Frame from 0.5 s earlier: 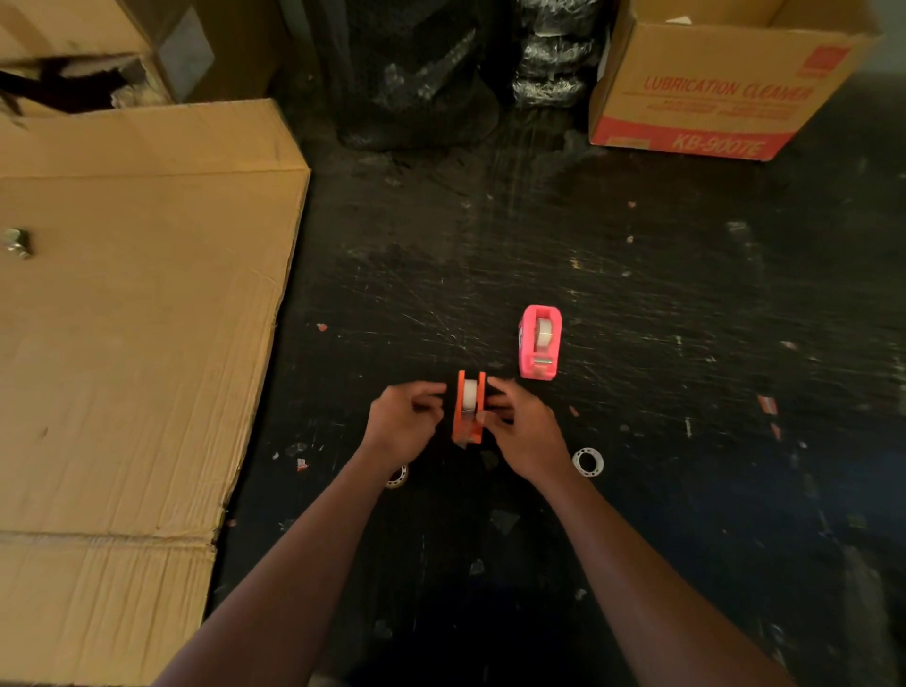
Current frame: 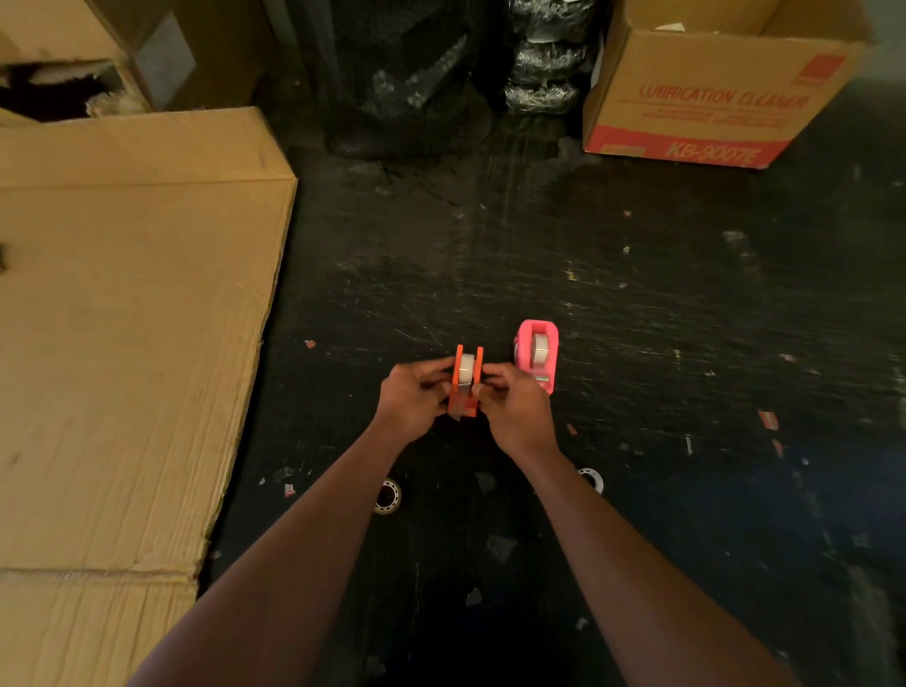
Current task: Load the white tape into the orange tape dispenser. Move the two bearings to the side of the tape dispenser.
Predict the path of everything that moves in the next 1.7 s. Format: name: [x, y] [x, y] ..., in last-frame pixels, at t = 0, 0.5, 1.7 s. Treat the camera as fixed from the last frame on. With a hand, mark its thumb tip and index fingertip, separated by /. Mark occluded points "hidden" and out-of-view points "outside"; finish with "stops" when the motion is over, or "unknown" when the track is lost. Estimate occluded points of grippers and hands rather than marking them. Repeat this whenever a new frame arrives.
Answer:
metal ball bearing: [385, 497] [385, 497] [380, 433]
metal ball bearing: [589, 482] hidden [453, 434]
left hand: [442, 392]/[451, 364] [439, 377]/[439, 351] [388, 444]/[383, 411]
right hand: [484, 386]/[477, 370] [497, 386]/[491, 356] [447, 450]/[446, 404]

